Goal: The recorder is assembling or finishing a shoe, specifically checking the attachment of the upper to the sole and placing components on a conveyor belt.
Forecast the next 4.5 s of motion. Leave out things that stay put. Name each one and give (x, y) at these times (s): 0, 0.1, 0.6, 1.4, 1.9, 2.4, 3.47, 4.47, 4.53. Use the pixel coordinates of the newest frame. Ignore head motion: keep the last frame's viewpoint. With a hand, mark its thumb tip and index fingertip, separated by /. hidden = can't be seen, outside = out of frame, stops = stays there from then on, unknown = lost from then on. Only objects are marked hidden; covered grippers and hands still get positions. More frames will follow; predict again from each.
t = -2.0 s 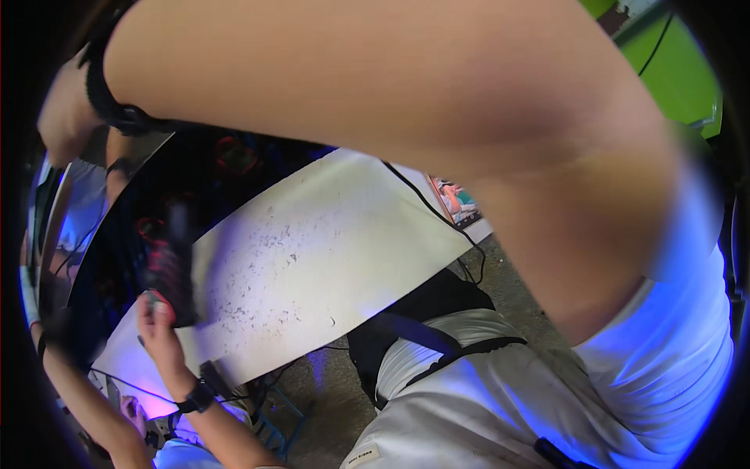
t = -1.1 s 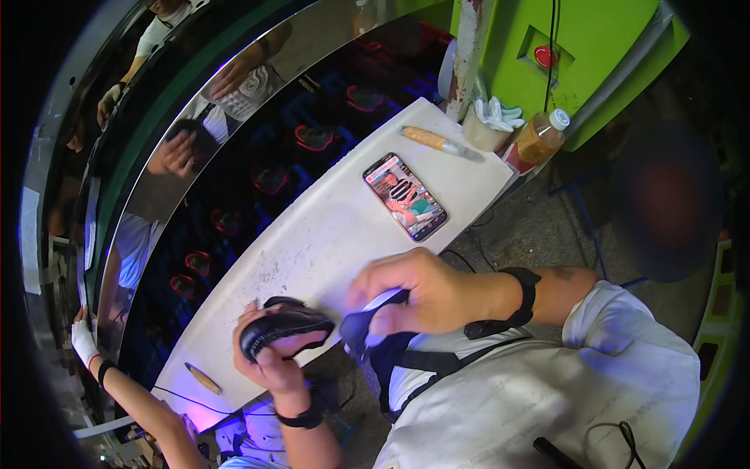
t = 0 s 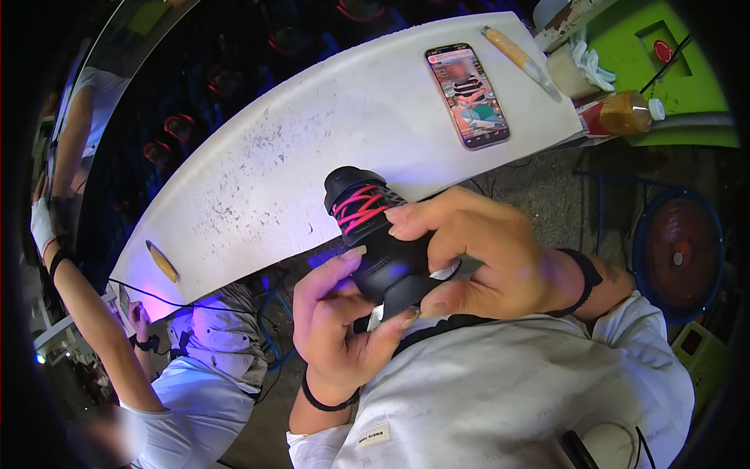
black shoe upper with pink laces: (375, 234) (375, 234) (391, 217) (428, 159) (411, 166) (338, 252) (333, 241) (324, 230) (322, 230)
white shoe sole with dark tread: (410, 295) (408, 295) (438, 279) (462, 187) (433, 202) (370, 297) (357, 278) (342, 278) (338, 276)
left hand: (415, 308)/(362, 307) (416, 307)/(363, 309) (438, 281)/(386, 299) (446, 214)/(421, 200) (428, 218)/(400, 191) (377, 345)/(300, 294) (358, 300)/(304, 275) (342, 294)/(299, 272) (337, 294)/(291, 271)
right hand: (421, 322)/(443, 267) (421, 321)/(445, 266) (446, 289)/(416, 219) (494, 157)/(480, 135) (518, 149)/(446, 102) (383, 294)/(388, 248) (377, 272)/(383, 232) (365, 276)/(366, 242) (366, 272)/(367, 240)

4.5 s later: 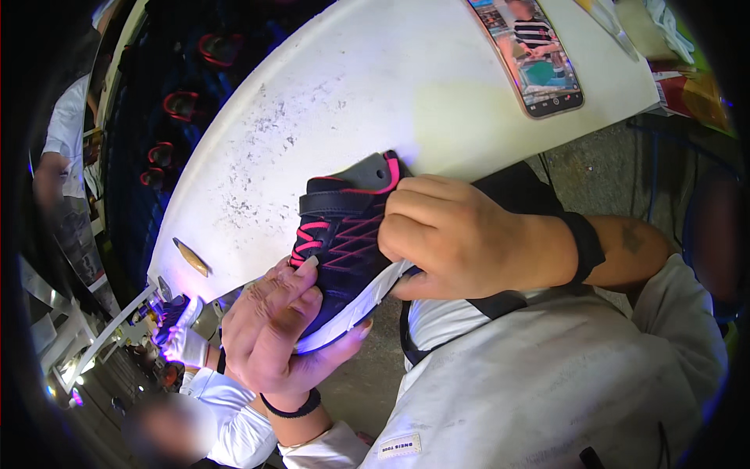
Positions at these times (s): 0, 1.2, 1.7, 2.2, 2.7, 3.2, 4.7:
black shoe upper with pink laces: (346, 240) (247, 214) (299, 218) (299, 220) (303, 197) (328, 257) hidden
white shoe sole with dark tread: (369, 298) (265, 173) (333, 171) (303, 177) (315, 145) (355, 282) hidden
left hand: (369, 318)/(312, 303) (347, 243)/(268, 171) (320, 259)/(277, 201) (368, 228)/(285, 170) (241, 168)/(234, 130) (344, 305)/(292, 271) (154, 193)/(158, 189)
right hand: (404, 280)/(402, 252) (274, 267)/(186, 156) (314, 184)/(246, 127) (324, 246)/(208, 142) (144, 61)/(176, 99) (393, 267)/(344, 209) unknown

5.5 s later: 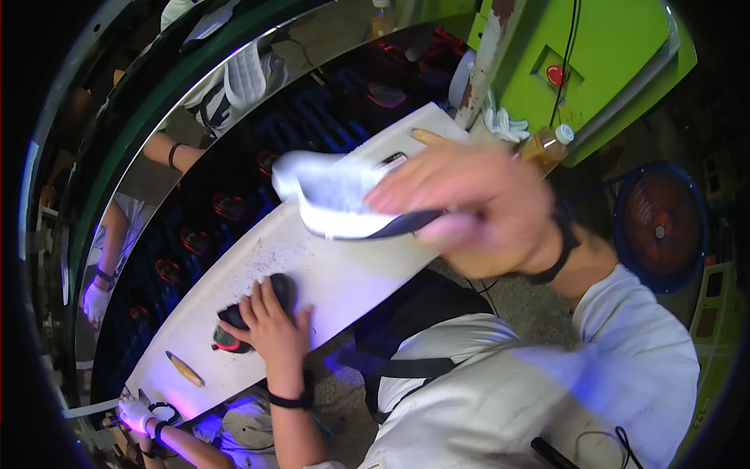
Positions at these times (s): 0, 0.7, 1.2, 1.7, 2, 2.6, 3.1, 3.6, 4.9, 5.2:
black shoe upper with pink laces: (255, 312) (329, 299) (340, 307) (363, 327) (365, 325) (372, 310) (397, 277) (351, 321) (338, 329) (320, 336)
white shoe sole with dark tread: (352, 197) (361, 323) (368, 327) (396, 361) (401, 360) (418, 340) (423, 299) (379, 325) (359, 365) (339, 363)
left hand: (299, 308)/(265, 285) (327, 311)/(304, 293) (365, 350)/(339, 351) (403, 370)/(366, 373) (409, 371)/(371, 376) (426, 344)/(390, 360) (457, 308)/(384, 237) (409, 346)/(345, 300) (374, 373)/(328, 353) (348, 377)/(300, 354)
right hand: (392, 222)/(384, 192) (357, 332)/(366, 317) (367, 341)/(376, 316) (405, 376)/(412, 334) (410, 375)/(417, 335) (417, 341)/(390, 308) (437, 273)/(412, 279) (456, 223)/(361, 287) (376, 360)/(373, 336) (359, 357)/(346, 332)

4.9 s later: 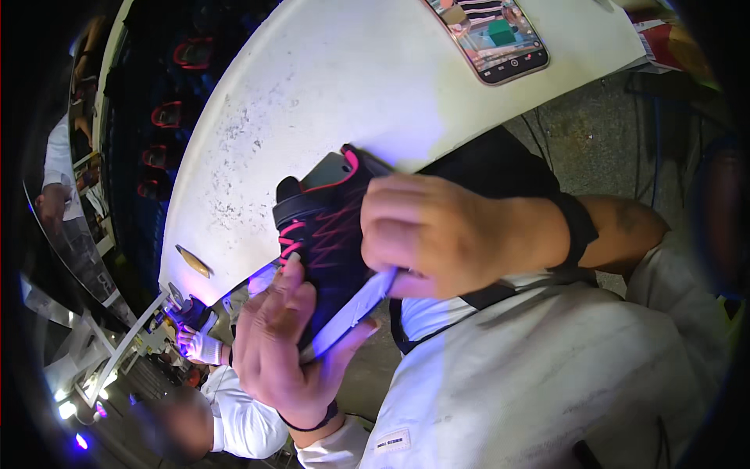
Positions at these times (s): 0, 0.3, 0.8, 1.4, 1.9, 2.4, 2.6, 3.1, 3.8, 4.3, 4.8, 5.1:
black shoe upper with pink laces: (328, 240) (307, 243) (236, 194) (234, 279) (270, 247) (259, 221) (237, 189) (223, 221) (291, 222) hidden hidden hidden
white shoe sole with dark tread: (357, 307) (333, 288) (339, 192) (242, 268) (251, 208) (172, 155) (241, 127) (285, 222) (321, 247) hidden hidden hidden
left hand: (381, 317)/(307, 294) (343, 319)/(277, 279) (337, 291)/(207, 183) (293, 257)/(233, 196) (312, 279)/(255, 222) (343, 210)/(241, 176) (295, 168)/(216, 150) (181, 269)/(194, 199) (252, 283)/(249, 235) (169, 151)/(171, 170) (173, 185)/(166, 184) (154, 211)/(156, 205)
right hand: (390, 284)/(385, 259) (369, 267)/(347, 235) (228, 164)/(225, 92) (268, 318)/(205, 265) (276, 272)/(176, 194) (161, 262)/(160, 178) (55, 130)/(116, 126) (330, 241)/(272, 137) (379, 234)/(325, 173) unknown

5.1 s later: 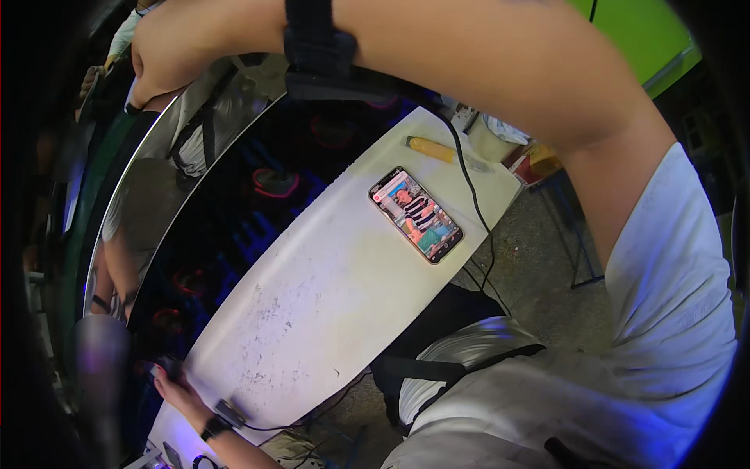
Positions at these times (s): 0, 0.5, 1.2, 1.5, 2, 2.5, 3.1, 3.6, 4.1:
black shoe upper with pink laces: (158, 352) (289, 358) (347, 368) (374, 346) (403, 366) (407, 362) (413, 341) (421, 306) (420, 286)
white shoe sole with dark tread: hidden (269, 185) (406, 390) (415, 369) (441, 393) (450, 393) (461, 369) (456, 322) (455, 297)
left hand: (158, 367)/(157, 362) (307, 384)/(282, 373) (319, 393)/(310, 345) (390, 404)/(356, 383) (447, 400)/(409, 405) (458, 399)/(419, 413) (474, 361)/(441, 382) (448, 335)/(424, 334) (453, 312)/(430, 308)
right hand: (137, 101)/(156, 80) (432, 214)/(395, 111) (399, 396)/(396, 366) (411, 375)/(414, 351) (454, 411)/(456, 367) (459, 409)/(469, 367) (460, 357)/(427, 351) (469, 268)/(448, 291) (449, 291)/(442, 259)

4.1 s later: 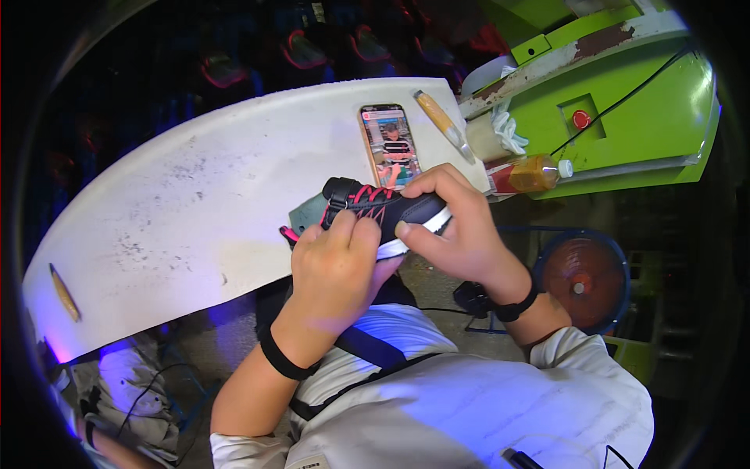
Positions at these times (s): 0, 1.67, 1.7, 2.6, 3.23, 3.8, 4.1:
black shoe upper with pink laces: (369, 213) (276, 294) (276, 291) (229, 293) (211, 263) (151, 301) (180, 309)
white shoe sole with dark tread: (401, 243) (303, 339) (302, 337) (245, 330) (262, 214) (174, 257) (229, 243)
left hand: (384, 265)/(369, 243) (322, 366)/(255, 328) (325, 370)/(253, 326) (245, 349)/(183, 287) (249, 284)/(187, 213) (196, 316)/(159, 260) (228, 329)/(177, 275)
right hand: (402, 229)/(409, 193) (318, 342)/(324, 297) (318, 342)/(325, 302) (262, 327)/(260, 291) (245, 231)/(205, 161) (191, 306)/(157, 250) (231, 293)/(190, 206)

